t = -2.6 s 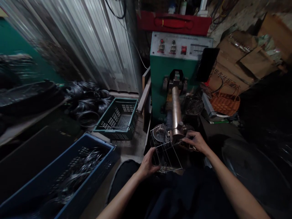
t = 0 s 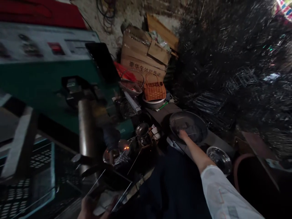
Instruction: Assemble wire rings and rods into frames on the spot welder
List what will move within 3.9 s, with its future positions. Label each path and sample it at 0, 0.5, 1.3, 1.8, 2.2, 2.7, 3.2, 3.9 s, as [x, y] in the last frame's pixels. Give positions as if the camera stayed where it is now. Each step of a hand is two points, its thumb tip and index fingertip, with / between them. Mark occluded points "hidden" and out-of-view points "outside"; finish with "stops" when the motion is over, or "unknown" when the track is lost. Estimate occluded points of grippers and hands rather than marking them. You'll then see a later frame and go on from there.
wire rack frame with arched handle: [112, 186] [113, 186] [114, 186] [125, 196] [125, 193] [126, 185] [126, 183] [129, 178]
right hand: [174, 132]/[175, 130] [176, 131]/[177, 129] [176, 118]/[175, 120] [147, 144]/[155, 144] [140, 149]/[151, 145] [140, 145]/[151, 142] [140, 143]/[151, 139] [141, 140]/[151, 138]

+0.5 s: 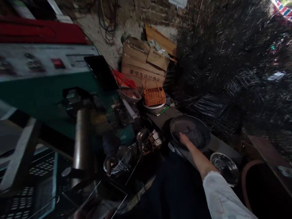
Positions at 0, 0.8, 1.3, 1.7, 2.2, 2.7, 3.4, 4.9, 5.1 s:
wire rack frame with arched handle: [110, 197] [112, 197] [122, 208] [122, 205] [124, 196] [124, 194] [127, 188] [123, 192] [115, 208]
right hand: [177, 135]/[178, 133] [174, 123]/[174, 125] [145, 152]/[154, 152] [139, 156]/[150, 152] [138, 152]/[150, 149] [139, 150]/[150, 146] [139, 147]/[150, 144] [142, 148]/[151, 146] [149, 150]/[154, 150]

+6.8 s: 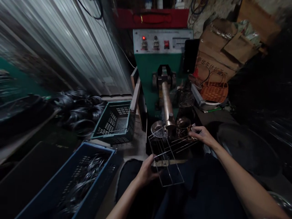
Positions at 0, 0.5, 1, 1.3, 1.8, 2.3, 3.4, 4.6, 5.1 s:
wire rack frame with arched handle: [167, 158] [167, 153] [169, 152] [169, 151] [170, 151] [169, 150] [168, 145] [163, 155] [166, 188]
left hand: [160, 170]/[159, 161] [162, 166]/[158, 160] [163, 163]/[160, 156] [163, 163]/[161, 155] [164, 163]/[161, 154] [164, 162]/[161, 153] [161, 156]/[158, 150] [162, 175]/[156, 167] [151, 210]/[144, 197]
right hand: [188, 133]/[195, 137] [183, 131]/[190, 134] [184, 130]/[191, 132] [184, 130]/[191, 132] [184, 129]/[191, 132] [193, 132]/[194, 133] [183, 128]/[189, 131] [197, 132]/[194, 126] [202, 131]/[197, 121]

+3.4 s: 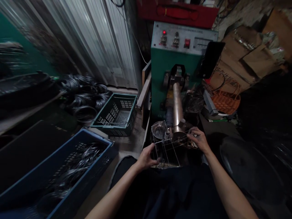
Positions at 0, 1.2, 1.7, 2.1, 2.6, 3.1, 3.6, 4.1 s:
wire rack frame with arched handle: [167, 149] [161, 158] [161, 189] [173, 202] [167, 207] [169, 213] [173, 206] [178, 204]
left hand: [159, 159]/[157, 152] [157, 180]/[153, 170] outside/[136, 203] unknown
right hand: [187, 134]/[192, 139] [201, 142]/[199, 135] [209, 142]/[205, 131] [190, 145]/[185, 142] [181, 144]/[178, 143] [181, 144]/[181, 147] [182, 141]/[182, 144] [182, 140]/[183, 143]

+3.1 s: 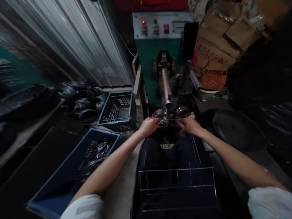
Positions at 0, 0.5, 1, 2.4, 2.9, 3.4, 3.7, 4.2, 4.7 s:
wire rack frame with arched handle: [176, 173] [178, 169] [182, 166] hidden hidden [161, 147] [167, 143] [168, 141] [162, 144]

